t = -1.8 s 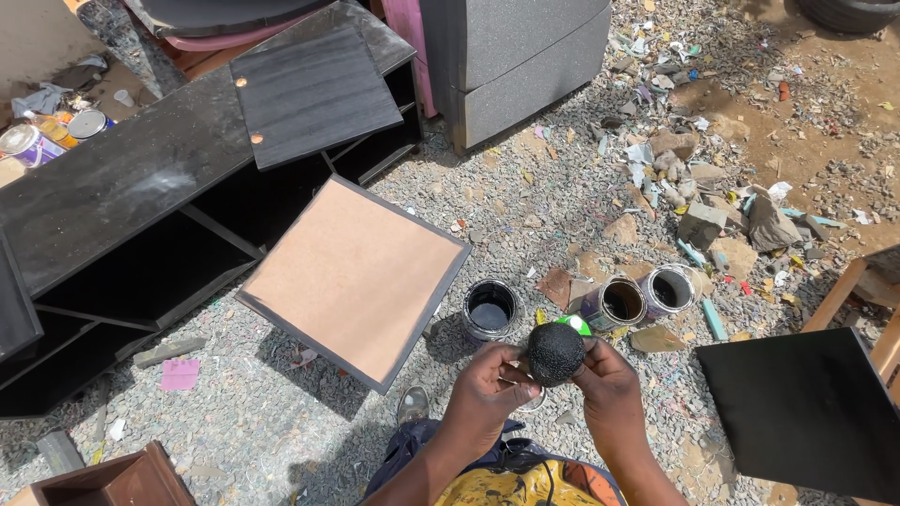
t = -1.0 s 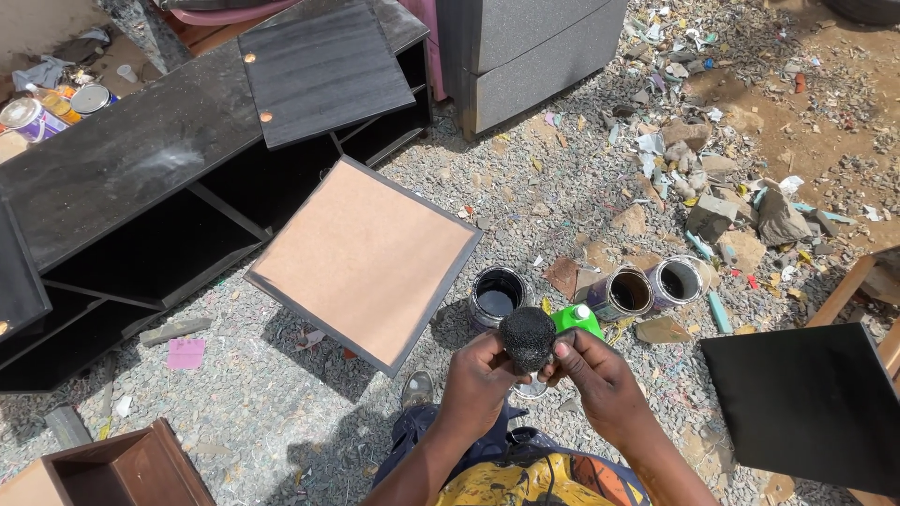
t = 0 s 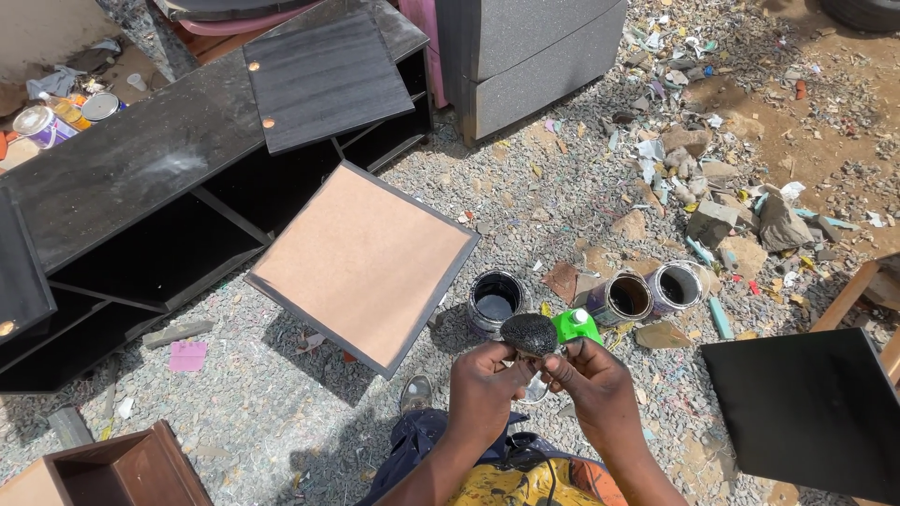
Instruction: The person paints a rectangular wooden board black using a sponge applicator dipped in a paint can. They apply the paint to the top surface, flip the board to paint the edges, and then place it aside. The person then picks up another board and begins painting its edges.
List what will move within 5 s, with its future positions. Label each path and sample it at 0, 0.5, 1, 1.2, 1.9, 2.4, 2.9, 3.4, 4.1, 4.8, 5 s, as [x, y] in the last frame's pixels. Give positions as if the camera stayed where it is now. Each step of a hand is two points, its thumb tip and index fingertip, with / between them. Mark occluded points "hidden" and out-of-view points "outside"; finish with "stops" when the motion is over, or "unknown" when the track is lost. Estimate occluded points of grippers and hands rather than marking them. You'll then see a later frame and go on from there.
black sponge paint applicator: [529, 337] [543, 331] [537, 331] [521, 327] [504, 322] [503, 315] [540, 338] [513, 312] [495, 308] [500, 317] [499, 318]
tan wooden board with black edges: [363, 267] [363, 267] [363, 267] [363, 267] [363, 267] [363, 267] [363, 267] [366, 237] [366, 239] [343, 258] [343, 258]
left hand: [536, 358]/[521, 381] [552, 359]/[556, 348] [539, 349]/[521, 379] [515, 338]/[526, 353] [522, 344]/[518, 339] [501, 329]/[518, 340] [526, 364]/[529, 384] [446, 328]/[446, 310] [453, 246]/[447, 230] [437, 231]/[425, 208] [437, 232]/[425, 210]
right hand: [549, 359]/[555, 366] [564, 354]/[562, 346] [557, 355]/[556, 354] [546, 360]/[556, 360] [515, 372]/[518, 358] [544, 368]/[539, 376] [540, 347]/[538, 351] [524, 314]/[522, 306] [496, 306]/[500, 306] [505, 309]/[510, 314] [506, 310]/[509, 316]

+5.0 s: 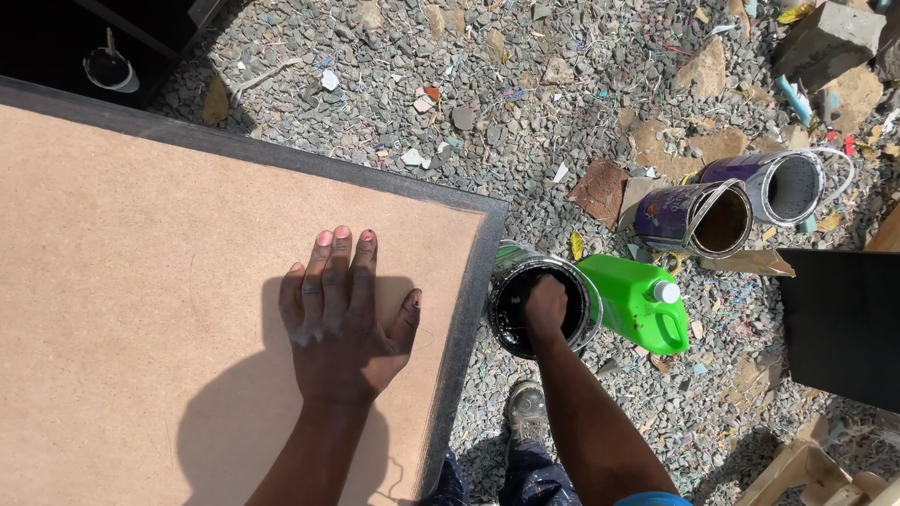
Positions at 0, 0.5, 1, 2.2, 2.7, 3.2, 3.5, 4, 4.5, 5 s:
black sponge paint applicator: [525, 301] [521, 315] [518, 321] [517, 323] [517, 307] [510, 314] [512, 332] [489, 322] [508, 190] [485, 345]
left hand: [423, 293]/[371, 233] [424, 296]/[373, 236] [429, 295]/[378, 232] [426, 296]/[377, 237] [421, 297]/[374, 238] [423, 297]/[377, 238] [425, 295]/[378, 237] [423, 293]/[375, 237] [427, 297]/[375, 239] [444, 306]/[378, 239]
right hand: [534, 286]/[539, 295] [529, 302]/[525, 301] [530, 310]/[525, 306] [529, 313]/[524, 311] [528, 305]/[527, 300] [520, 304]/[515, 304] [534, 331]/[516, 296] [489, 330]/[494, 325] [516, 193]/[524, 194] [492, 337]/[479, 315]

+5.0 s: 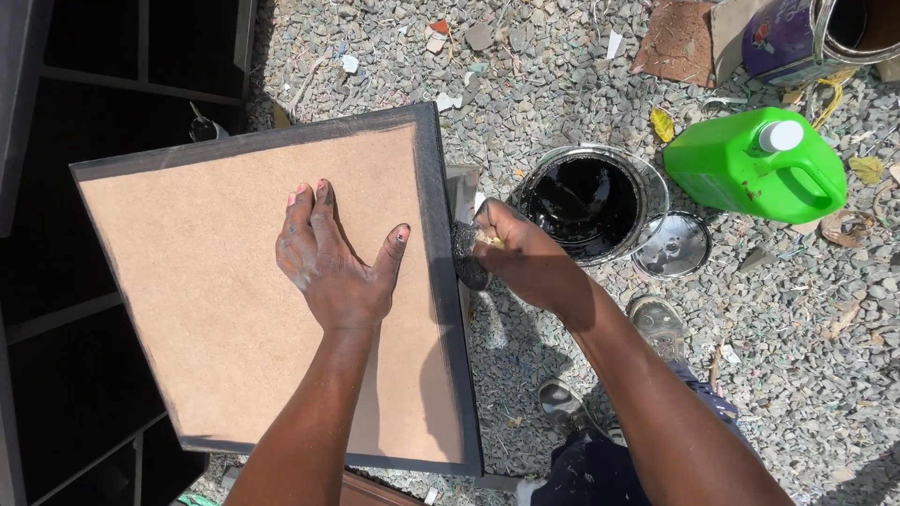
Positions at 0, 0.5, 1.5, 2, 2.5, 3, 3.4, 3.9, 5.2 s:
black sponge paint applicator: [472, 254] [482, 377] [466, 260] [448, 291] [472, 432] [430, 68] [452, 89] [458, 123] [492, 443]
left hand: [403, 226]/[324, 183] [396, 226]/[318, 190] [391, 223]/[312, 189] [376, 231]/[310, 192] [376, 230]/[313, 196] [372, 227]/[312, 194] [368, 224]/[312, 192] [364, 221]/[317, 192] [356, 233]/[307, 203]
right hand: [469, 243]/[466, 227] [484, 367]/[489, 363] [479, 254]/[479, 241] [459, 296]/[467, 288] [479, 466]/[479, 446] [457, 71]/[430, 55] [453, 71]/[447, 92] [468, 115]/[448, 98] [486, 441]/[467, 439]

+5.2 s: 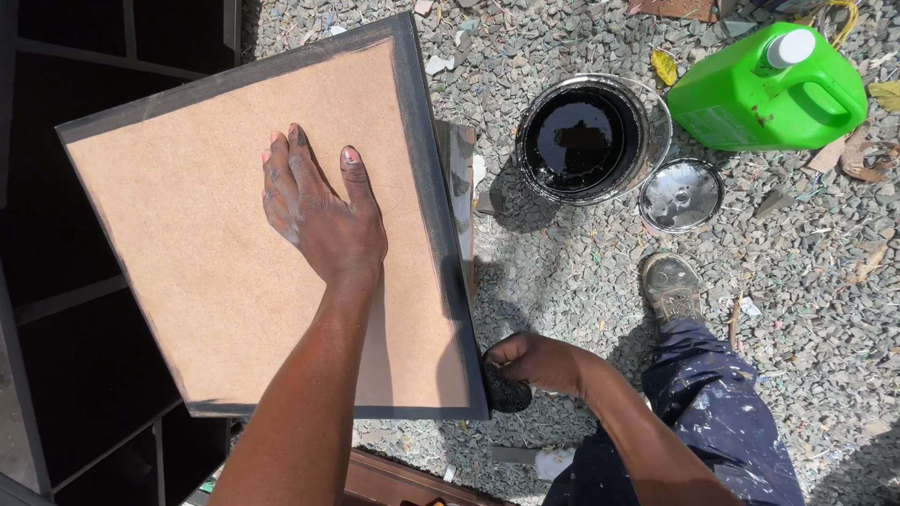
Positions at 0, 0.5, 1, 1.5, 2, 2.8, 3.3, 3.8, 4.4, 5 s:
black sponge paint applicator: [505, 384] [540, 348] [540, 134] [345, 14] outside outside [535, 36] [551, 88] [530, 108] [480, 54]
tan wooden board with black edges: [288, 236] [288, 236] [288, 236] [288, 236] [288, 236] [289, 251] [340, 241] [362, 269] [371, 229] [303, 205]
left hand: [343, 147]/[293, 126] [344, 149]/[287, 125] [356, 150]/[291, 125] [355, 138]/[287, 113] [329, 141]/[262, 112] [332, 171]/[268, 211] [413, 208]/[340, 191] [280, 263]/[226, 315] [193, 262]/[205, 306] [316, 82]/[241, 116]
right hand: [498, 382]/[479, 381] [551, 343]/[535, 322] [559, 123]/[545, 92] outside/[324, 18] outside outside [547, 2]/[527, 34] [574, 71]/[562, 47] [546, 99]/[511, 92] [495, 42]/[493, 38]

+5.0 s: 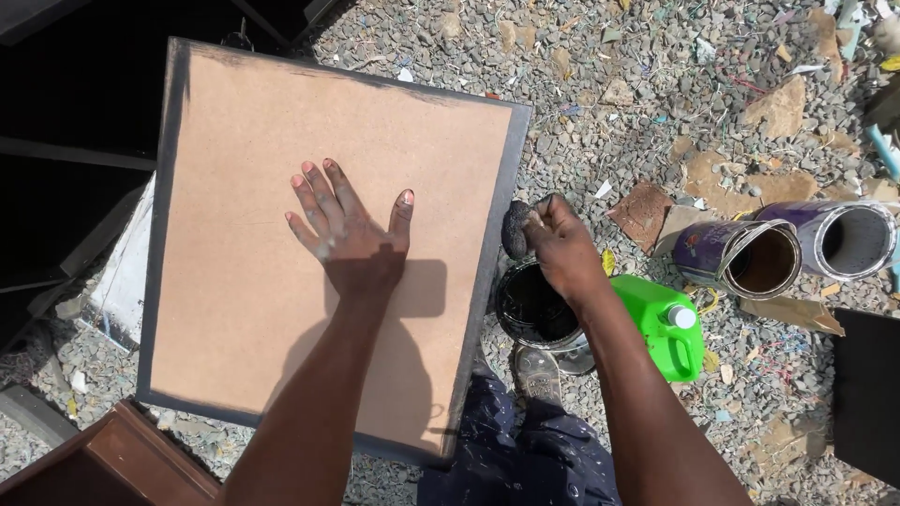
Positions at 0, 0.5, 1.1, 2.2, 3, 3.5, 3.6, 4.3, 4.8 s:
black sponge paint applicator: [519, 231] [504, 241] [480, 393] [476, 361] [550, 123] [498, 333] [493, 363] [533, 404] [508, 357]
tan wooden board with black edges: [328, 253] [331, 247] [331, 247] [331, 247] [331, 247] [331, 247] [331, 247] [340, 278] [318, 281]
left hand: [407, 190]/[326, 164] [407, 183]/[325, 161] [410, 189]/[326, 161] [411, 186]/[325, 161] [413, 194]/[325, 166] [393, 189]/[317, 166] [392, 191]/[316, 167] [429, 337]/[405, 301] [392, 450]/[394, 433]
right hand: [533, 232]/[533, 227] [516, 237]/[515, 238] [490, 393]/[492, 394] [503, 383]/[481, 378] [559, 122]/[548, 115] [510, 340]/[505, 331] [507, 371]/[492, 356] [544, 407]/[531, 387] [510, 371]/[495, 345]

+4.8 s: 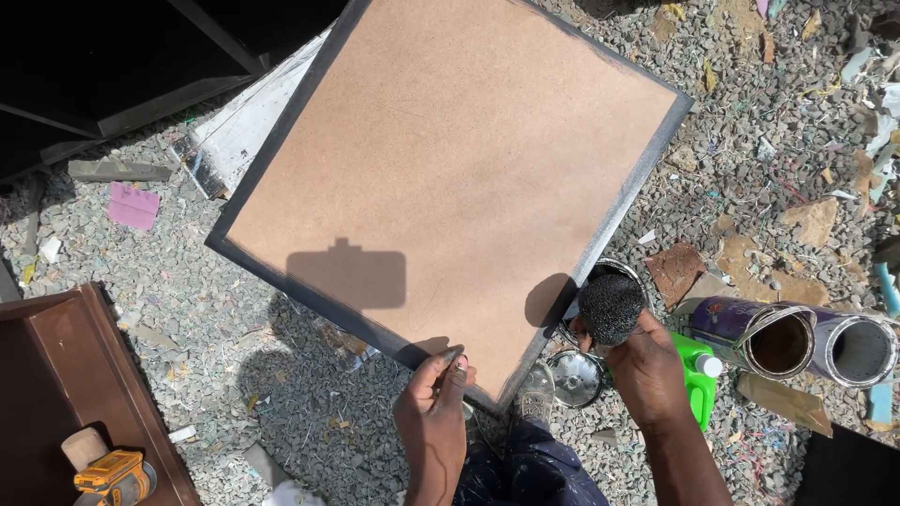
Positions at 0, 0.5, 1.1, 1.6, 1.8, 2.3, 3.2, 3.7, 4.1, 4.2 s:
black sponge paint applicator: [609, 308] [604, 109] [595, 57] [661, 146] [574, 236] [636, 135] [600, 309] [588, 301] [582, 310] [579, 311]
tan wooden board with black edges: [450, 176] [447, 171] [407, 182] [450, 112] [429, 111] [414, 129] [415, 157] stops
left hand: [460, 366]/[461, 353] [519, 273]/[450, 227] [613, 209]/[615, 156] [622, 277]/[594, 215] [549, 286]/[524, 240] [472, 178]/[427, 135] [563, 298]/[532, 295] [579, 321]/[560, 335] [544, 163]/[544, 143] [545, 159]/[537, 134]
right hand: [611, 319]/[595, 296] [622, 105]/[622, 95] [599, 56]/[594, 85] [662, 165]/[655, 162] [588, 249]/[579, 235] [636, 147]/[616, 136] [606, 307]/[614, 305] [594, 291]/[597, 301] [603, 303]/[594, 309] [601, 304]/[592, 309]

